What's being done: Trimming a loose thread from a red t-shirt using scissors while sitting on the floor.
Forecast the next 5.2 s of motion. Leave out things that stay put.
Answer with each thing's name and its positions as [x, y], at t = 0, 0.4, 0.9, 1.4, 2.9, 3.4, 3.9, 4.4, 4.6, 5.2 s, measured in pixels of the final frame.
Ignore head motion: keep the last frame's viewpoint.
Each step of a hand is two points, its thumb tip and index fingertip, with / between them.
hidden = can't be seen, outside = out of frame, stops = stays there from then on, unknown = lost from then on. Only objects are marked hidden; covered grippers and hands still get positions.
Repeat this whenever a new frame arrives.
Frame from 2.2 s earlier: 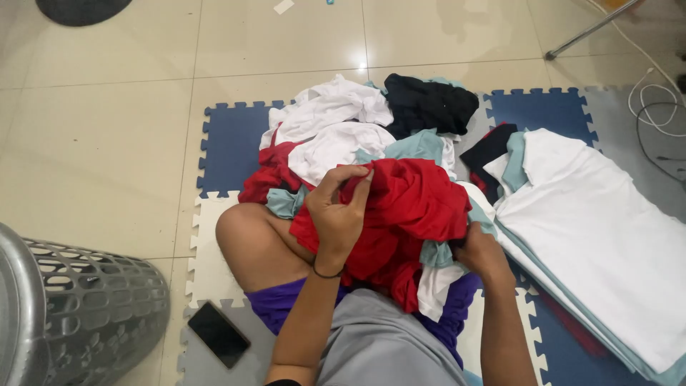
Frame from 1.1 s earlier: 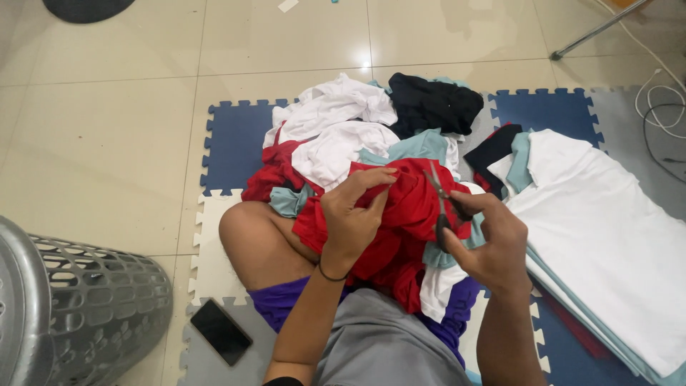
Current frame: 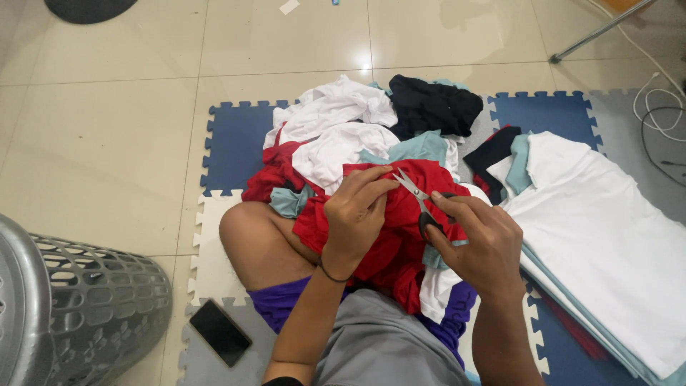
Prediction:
left hand: [388, 178]/[400, 185] [388, 177]/[400, 184] [388, 178]/[400, 184] [389, 179]/[401, 184] [393, 180]/[388, 177] stops
right hand: [430, 219]/[438, 196] [433, 218]/[440, 192] [437, 212]/[438, 190] [439, 212]/[437, 192] [417, 219]/[423, 202] [418, 224]/[428, 196] [418, 223]/[426, 200] stops

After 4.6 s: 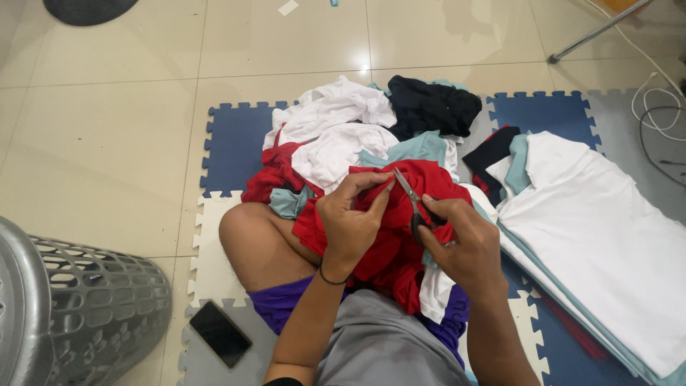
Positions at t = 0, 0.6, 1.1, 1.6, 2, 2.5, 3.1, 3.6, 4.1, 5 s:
black-handled scissors: [415, 200] [419, 201] [422, 204] [418, 204] [420, 203] [504, 204] [471, 253] stops
red t-shirt: [392, 213] [392, 213] [396, 214] [395, 214] [396, 214] [397, 207] [379, 212] [397, 218] [398, 192] [372, 180]
left hand: [393, 182]/[388, 180] [393, 182]/[387, 179] [400, 184]/[397, 182] [399, 186]/[396, 183] [399, 186]/[396, 183] [344, 160]/[333, 157] [286, 155]/[270, 142] [377, 193]/[382, 185] [351, 164]/[331, 147] [314, 160]/[295, 159]
right hand: [416, 222]/[425, 202] [416, 225]/[430, 202] [420, 231]/[433, 201] [418, 226]/[430, 204] [421, 223]/[429, 203] [494, 212]/[516, 209] [478, 254]/[475, 259] [455, 202]/[459, 190] [510, 148]/[511, 147] [432, 159]/[446, 155]

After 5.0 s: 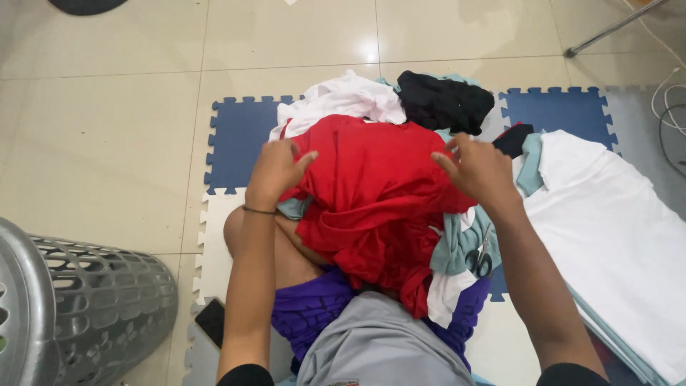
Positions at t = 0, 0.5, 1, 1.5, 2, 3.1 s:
red t-shirt: [375, 180] [373, 178] [418, 125] [376, 181] [378, 181] [375, 175]
left hand: [316, 159]/[297, 158] [324, 175]/[318, 174] [238, 68]/[241, 69] [312, 155]/[299, 149] [294, 139]/[296, 138] [267, 191]/[261, 186]
right hand: [437, 158]/[452, 153] [430, 184]/[440, 188] [657, 74]/[624, 70] [448, 166]/[465, 149] [465, 164]/[460, 161] [490, 214]/[489, 216]

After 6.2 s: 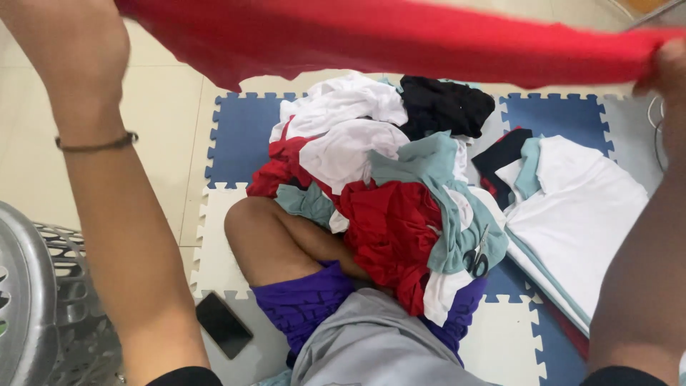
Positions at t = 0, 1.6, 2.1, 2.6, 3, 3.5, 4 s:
red t-shirt: [391, 43] outside outside outside [628, 248] stops
left hand: [172, 34]/[170, 37] [487, 93]/[488, 86] [617, 105]/[617, 101] [637, 87]/[652, 77] [513, 156]/[514, 159] [510, 145]/[506, 141] [401, 163]/[400, 153]

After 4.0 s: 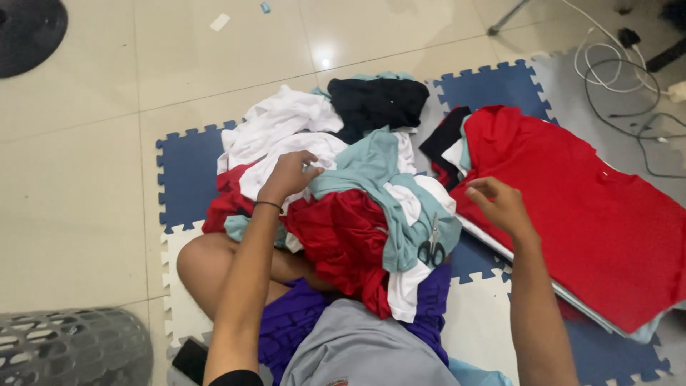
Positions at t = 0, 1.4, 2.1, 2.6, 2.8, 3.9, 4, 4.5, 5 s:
red t-shirt: [343, 238] [281, 230] [302, 221] [285, 215] [284, 217] [281, 211] [281, 210] [283, 237] [290, 246]
left hand: [319, 170]/[316, 160] [218, 183]/[224, 171] [227, 188]/[232, 185] [157, 171]/[165, 169] [155, 171]/[157, 168] [138, 167]/[151, 159] [139, 169]/[152, 160] [184, 183]/[200, 174] [254, 214]/[259, 212]
right hand: [471, 194]/[472, 186] [326, 225]/[324, 221] [394, 150]/[386, 158] [387, 151]/[376, 153] [391, 150]/[379, 149] [393, 133]/[377, 128] [392, 129]/[376, 123] [360, 169]/[358, 168] [310, 158]/[304, 159]

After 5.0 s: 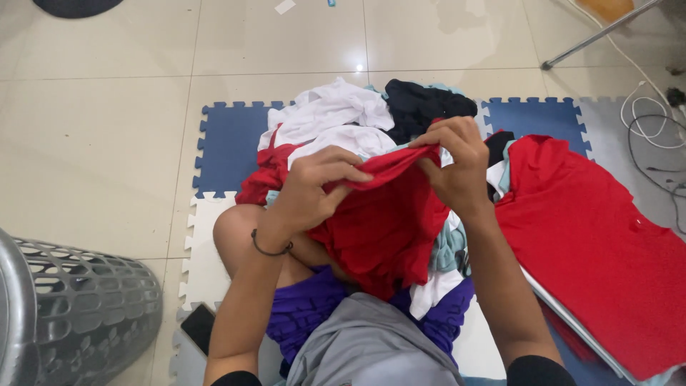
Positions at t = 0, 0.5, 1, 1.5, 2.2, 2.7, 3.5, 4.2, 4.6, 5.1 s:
red t-shirt: [381, 220] [380, 213] [390, 198] [388, 166] [375, 185] [379, 188] [376, 185] [367, 210] stops
left hand: [359, 180]/[366, 179] [337, 155]/[339, 150] [300, 177]/[316, 150] [213, 102]/[213, 94] [221, 114]/[228, 126] [206, 117]/[216, 122] [240, 145]/[225, 115] [315, 141]/[306, 128] [331, 151]/[326, 133] [311, 146]/[323, 143]
right hand: [413, 146]/[412, 144] [446, 145]/[442, 153] [527, 116]/[524, 132] [633, 87]/[616, 101] [538, 149]/[537, 147] [557, 140]/[558, 140] [560, 134]/[565, 135] [432, 171]/[432, 159] [364, 158]/[363, 150] [395, 141]/[386, 139]

